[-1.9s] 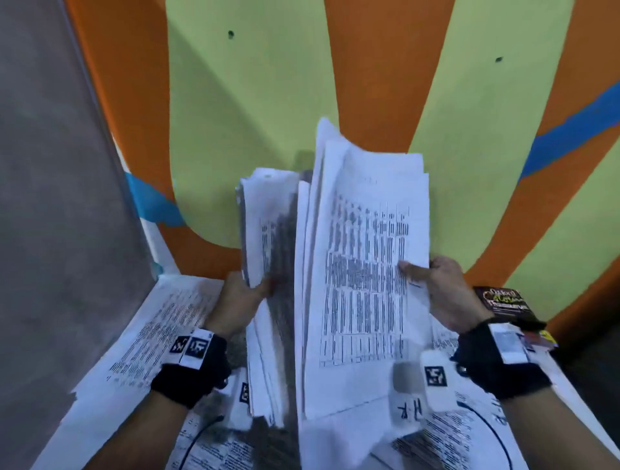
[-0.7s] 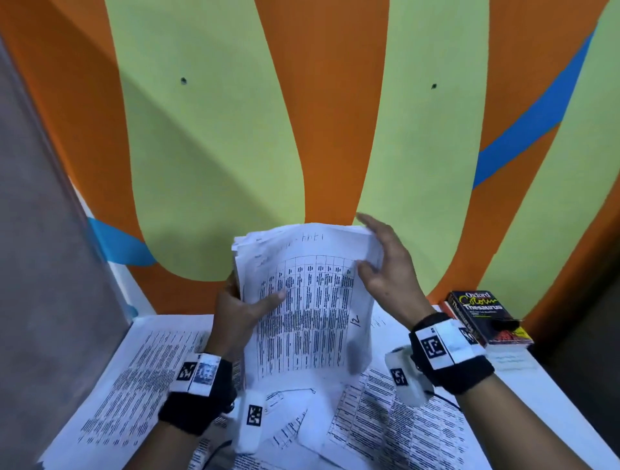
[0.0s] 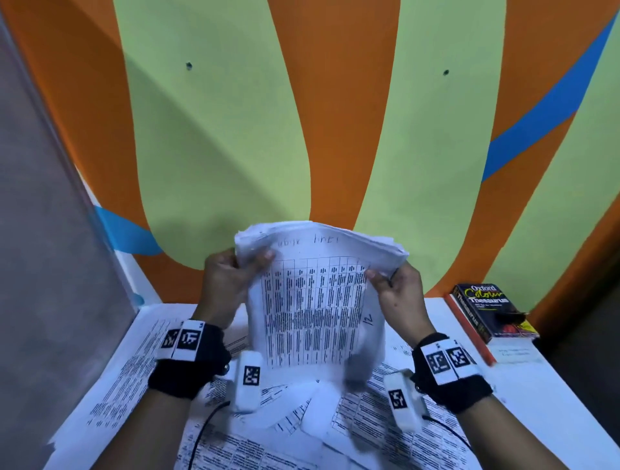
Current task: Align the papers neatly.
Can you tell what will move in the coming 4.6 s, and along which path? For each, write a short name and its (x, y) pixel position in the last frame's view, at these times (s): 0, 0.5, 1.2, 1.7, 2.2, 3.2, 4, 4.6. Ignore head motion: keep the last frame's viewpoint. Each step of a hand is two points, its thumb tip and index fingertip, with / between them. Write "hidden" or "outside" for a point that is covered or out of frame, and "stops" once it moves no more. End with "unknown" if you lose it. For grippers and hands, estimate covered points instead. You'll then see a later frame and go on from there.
thick stack of printed papers: (315, 302) (317, 262) (267, 272) (166, 270) (76, 297) (18, 294) (33, 296) (197, 271)
printed sheets marked H.R: (392, 422) (392, 422) (384, 409) (409, 364) (252, 469) (207, 373) (204, 373) (426, 389)
left hand: (276, 255)/(272, 251) (281, 239)/(273, 240) (242, 273)/(231, 282) (144, 286)/(126, 289) (53, 321)/(28, 344) outside outside (179, 292)/(162, 304)
right hand: (368, 271)/(368, 263) (376, 237)/(379, 216) (392, 384)/(389, 345) (427, 331)/(439, 324) (286, 395)/(305, 382) (249, 357)/(262, 357) (242, 348)/(252, 344) (457, 378)/(475, 379)

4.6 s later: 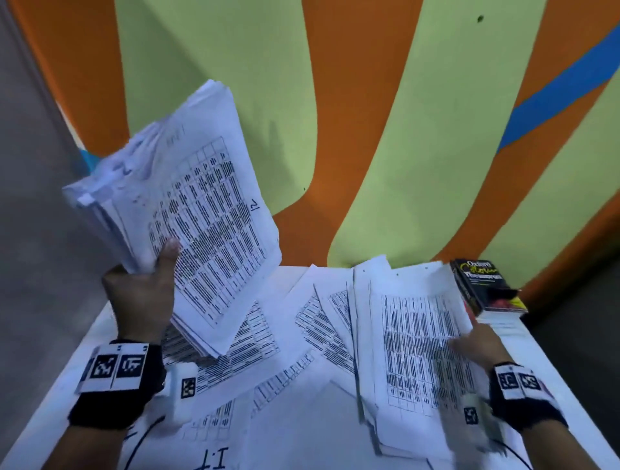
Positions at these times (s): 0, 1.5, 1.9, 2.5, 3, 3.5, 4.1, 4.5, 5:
thick stack of printed papers: (194, 223) (293, 289) (331, 265) (343, 267) (350, 275) (348, 270) (375, 264) (349, 252) (339, 284)
printed sheets marked H.R: (417, 354) (354, 292) hidden hidden hidden hidden hidden hidden hidden
left hand: (174, 243)/(156, 255) (285, 277)/(287, 265) (308, 258)/(291, 254) (317, 261)/(306, 240) (327, 257)/(301, 254) (324, 257)/(287, 266) (280, 262)/(269, 258) (274, 241)/(252, 227) (269, 278)/(259, 258)
right hand: (446, 345)/(462, 347) (376, 278)/(378, 274) (369, 254)/(375, 241) (402, 230)/(421, 186) (394, 253)/(410, 231) (388, 284)/(402, 253) (457, 223)/(472, 227) (421, 268)/(434, 267) (404, 302)/(418, 283)

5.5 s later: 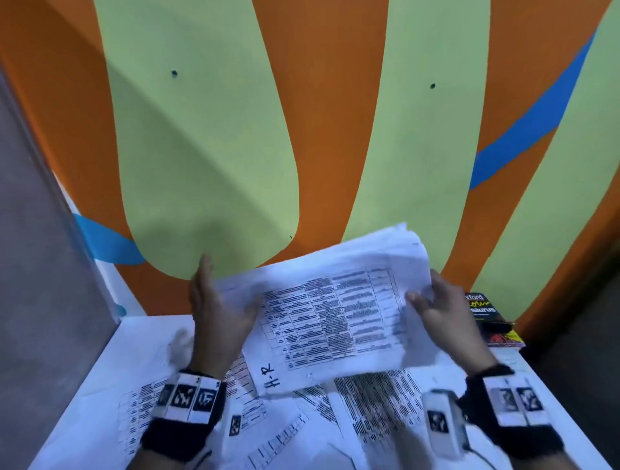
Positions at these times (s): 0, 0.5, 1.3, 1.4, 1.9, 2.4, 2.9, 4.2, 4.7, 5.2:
thick stack of printed papers: (331, 315) (296, 289) (176, 279) (145, 288) (53, 264) (31, 278) (10, 257) (65, 326) (207, 309) (214, 284)
printed sheet marked I.T: (380, 407) (380, 407) (394, 345) (386, 323) (237, 408) (211, 423) (225, 358) (167, 281) (212, 310) hidden
left hand: (258, 300)/(209, 257) (275, 268)/(266, 277) (146, 276)/(141, 280) (113, 285)/(109, 288) (4, 283)/(10, 306) outside outside (50, 309)/(49, 319) (134, 292)/(146, 293) (175, 285)/(140, 324)
right hand: (407, 293)/(405, 282) (394, 229)/(399, 205) (425, 321)/(427, 321) (422, 301)/(424, 302) (237, 341)/(232, 337) (214, 358)/(204, 361) (245, 302)/(241, 307) (243, 240)/(236, 226) (266, 280)/(258, 281) (260, 276)/(279, 275)

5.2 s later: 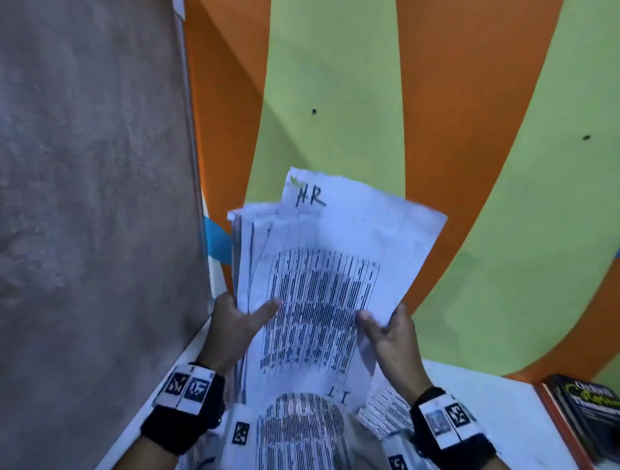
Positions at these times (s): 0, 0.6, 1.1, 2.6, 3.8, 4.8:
thick stack of printed papers: (315, 305) (307, 334) (306, 338) (255, 314) (175, 303) (172, 296)
loose printed sheets with tables: (387, 412) (387, 412) (387, 412) (406, 432) (287, 431) outside
left hand: (282, 299)/(249, 327) (290, 317)/(283, 299) (282, 307)/(275, 303) (230, 305)/(196, 330) (144, 305)/(134, 322) (137, 296)/(128, 310)
right hand: (358, 308)/(375, 311) (354, 280)/(341, 255) (354, 298)/(363, 271) (415, 419)/(419, 383) (320, 402)/(336, 392) (275, 430)/(287, 421)

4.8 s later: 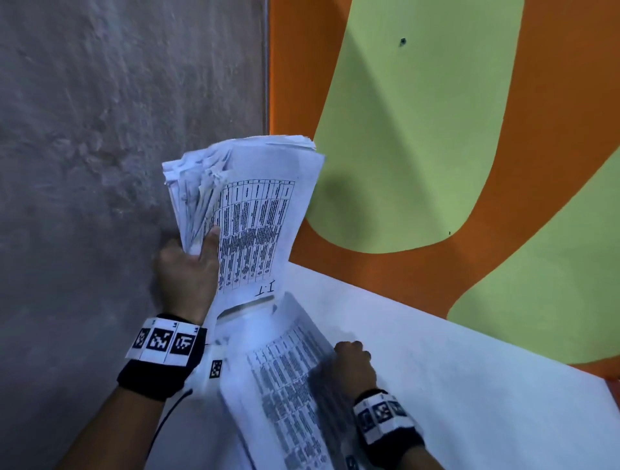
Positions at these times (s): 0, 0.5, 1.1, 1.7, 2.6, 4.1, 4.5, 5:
thick stack of printed papers: (244, 228) (237, 230) (360, 242) (501, 345) (506, 350) (497, 340) (492, 347) (514, 344)
loose printed sheets with tables: (295, 392) (333, 378) (518, 333) hidden hidden hidden hidden hidden
left hand: (216, 222)/(206, 235) (212, 228)/(202, 265) (373, 257)/(356, 253) (413, 264)/(438, 271) (469, 322)/(438, 295) (481, 306)/(464, 288) (467, 326)/(448, 306) (492, 315)/(466, 317)
right hand: (323, 366)/(333, 360) (367, 373)/(368, 363) (545, 342)/(558, 367) (578, 371)/(555, 340) (591, 324)/outside (561, 349)/(576, 324) (546, 361)/(563, 332) (568, 292)/(566, 268)

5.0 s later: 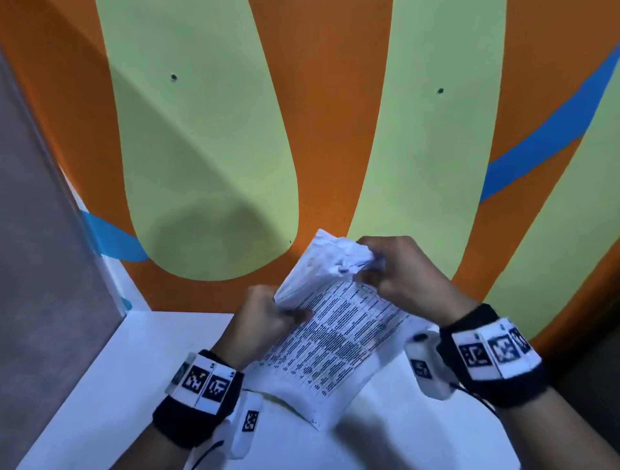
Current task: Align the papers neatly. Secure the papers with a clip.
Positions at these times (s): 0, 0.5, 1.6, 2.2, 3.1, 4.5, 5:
thick stack of printed papers: (329, 334) (317, 327) (306, 350) (322, 335) (337, 327) (350, 334) (346, 332)
black binder clip: (508, 349) (508, 349) (508, 349) (508, 349) (508, 349) (506, 357) (514, 265)
left hand: (314, 313)/(290, 325) (242, 310)/(230, 298) (234, 344)/(226, 330) (324, 286)/(316, 262) (308, 293)/(302, 291) (317, 256)/(288, 288) (325, 253)/(298, 285)
right hand: (356, 276)/(351, 257) (394, 309)/(401, 302) (380, 351)/(389, 356) (350, 271)/(354, 268) (385, 316)/(389, 306) (520, 376)/(510, 348) (531, 290)/(533, 255)

